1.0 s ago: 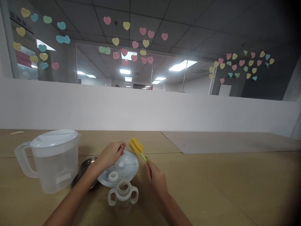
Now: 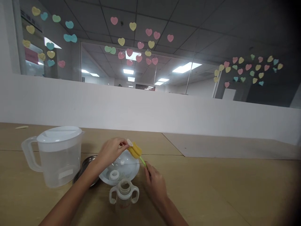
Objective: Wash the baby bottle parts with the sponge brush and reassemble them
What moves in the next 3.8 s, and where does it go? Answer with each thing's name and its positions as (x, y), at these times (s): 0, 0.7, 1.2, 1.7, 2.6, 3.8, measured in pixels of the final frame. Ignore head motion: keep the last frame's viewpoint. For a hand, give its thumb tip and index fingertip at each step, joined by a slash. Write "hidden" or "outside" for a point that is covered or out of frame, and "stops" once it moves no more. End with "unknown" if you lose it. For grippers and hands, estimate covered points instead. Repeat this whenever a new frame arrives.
yellow sponge brush with green handle: (141, 158) (134, 167) (137, 163) (135, 165) (139, 160) (142, 162)
weighted straw with round white top: (126, 151) (111, 146) (87, 167) (89, 173) stops
clear dome bottle cap: hidden hidden hidden hidden (121, 141) (106, 138)
left hand: (128, 145)/(128, 147) (117, 137)/(114, 139) (92, 159)/(94, 159) (95, 162)/(96, 161) (120, 139)/(121, 132) (107, 142)/(108, 133)
right hand: (146, 168)/(143, 163) (141, 175)/(138, 166) (144, 172)/(140, 164) (143, 173)/(139, 166) (145, 169)/(142, 164) (147, 172)/(142, 165)

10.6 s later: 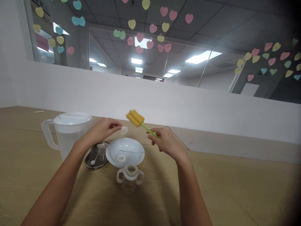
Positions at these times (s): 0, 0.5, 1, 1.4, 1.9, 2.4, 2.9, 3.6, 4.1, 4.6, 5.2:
yellow sponge brush with green handle: (143, 126) (131, 141) (138, 133) (137, 134) (137, 135) (139, 132) (135, 134) (131, 141) (146, 127) stops
clear silicone nipple: (124, 130) (117, 124) (96, 148) (101, 157) (101, 158) (101, 158) (101, 158) (101, 158) (101, 158) hidden hidden
white screw collar ring: (121, 158) (121, 158) (121, 158) (121, 158) (120, 159) (125, 122) (120, 127) (113, 133) (102, 140) (102, 148) (101, 158)
left hand: (122, 127)/(123, 128) (116, 119)/(116, 122) (97, 145)/(99, 143) (102, 155)/(103, 152) (123, 163)/(122, 158) (125, 122)/(125, 119) (121, 133)/(125, 119) (112, 142)/(121, 125) (98, 146)/(105, 138) unknown
right hand: (149, 135)/(148, 138) (145, 148)/(146, 156) (150, 141)/(149, 147) (150, 143)/(147, 148) (150, 143)/(148, 149) (149, 140)/(148, 146) (144, 143)/(141, 147) (140, 149)/(134, 150) (156, 135)/(157, 143) stops

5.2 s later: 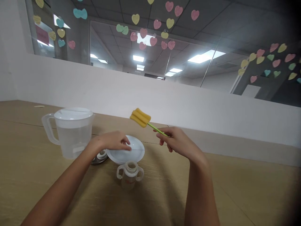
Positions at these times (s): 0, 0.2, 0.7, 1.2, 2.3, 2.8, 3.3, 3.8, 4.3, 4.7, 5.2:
yellow sponge brush with green handle: (150, 125) (150, 124) (160, 117) (138, 132) (140, 131) (151, 140) (148, 151) (151, 161) stops
baby bottle with two handles: (130, 175) (130, 176) (125, 140) (110, 121) (111, 120) (131, 136) (139, 178) (136, 177) stops
weighted straw with round white top: (96, 153) (96, 153) (96, 153) (96, 153) (96, 153) (96, 153) (96, 153) (96, 153) (96, 153) (97, 156) (103, 142)
left hand: (127, 150)/(127, 148) (135, 184)/(139, 163) (127, 150)/(132, 137) (114, 123)/(122, 115) (114, 124)/(124, 119) (134, 141)/(134, 124) (145, 181)/(148, 162) (143, 181)/(145, 162) (100, 143)/(100, 147) (96, 148)/(98, 151) (97, 142)/(97, 142)
right hand: (157, 134)/(157, 141) (157, 134)/(156, 140) (159, 127)/(159, 138) (142, 139)/(145, 149) (149, 138)/(155, 149) (153, 145)/(154, 148) (148, 158)/(147, 158) (140, 148)/(144, 154) (141, 156)/(144, 158) (143, 157)/(140, 157) (143, 147)/(141, 149)

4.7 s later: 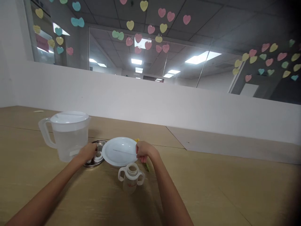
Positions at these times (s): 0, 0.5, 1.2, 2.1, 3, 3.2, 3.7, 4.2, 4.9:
weighted straw with round white top: (91, 158) (96, 143) (106, 152) stops
thin wire straw brush: (126, 152) (124, 151) (126, 133) (104, 136) stops
left hand: (93, 151)/(95, 154) (93, 144)/(94, 144) (114, 152)/(116, 152) stops
right hand: (139, 158)/(136, 158) (139, 148)/(136, 150) (151, 120)/(152, 122) (126, 132)/(123, 135) (124, 135)/(120, 136) stops

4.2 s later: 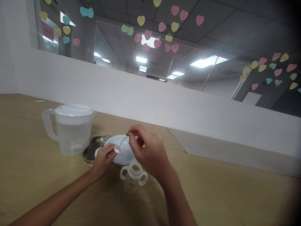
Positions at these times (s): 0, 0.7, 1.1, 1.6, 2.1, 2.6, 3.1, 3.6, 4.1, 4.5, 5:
thin wire straw brush: (127, 137) (126, 137) (125, 138) (126, 137) (125, 138) (125, 137) (124, 137) (125, 138) (124, 139) (123, 147) (119, 149)
right hand: (133, 134)/(128, 136) (132, 133)/(127, 136) (130, 135)/(125, 137) (132, 133)/(128, 135) (131, 134)/(125, 136) (130, 134)/(125, 136) (130, 134)/(126, 136) (130, 134)/(126, 136) (128, 136)/(125, 139) (129, 145)/(127, 147) (122, 149)/(122, 151)

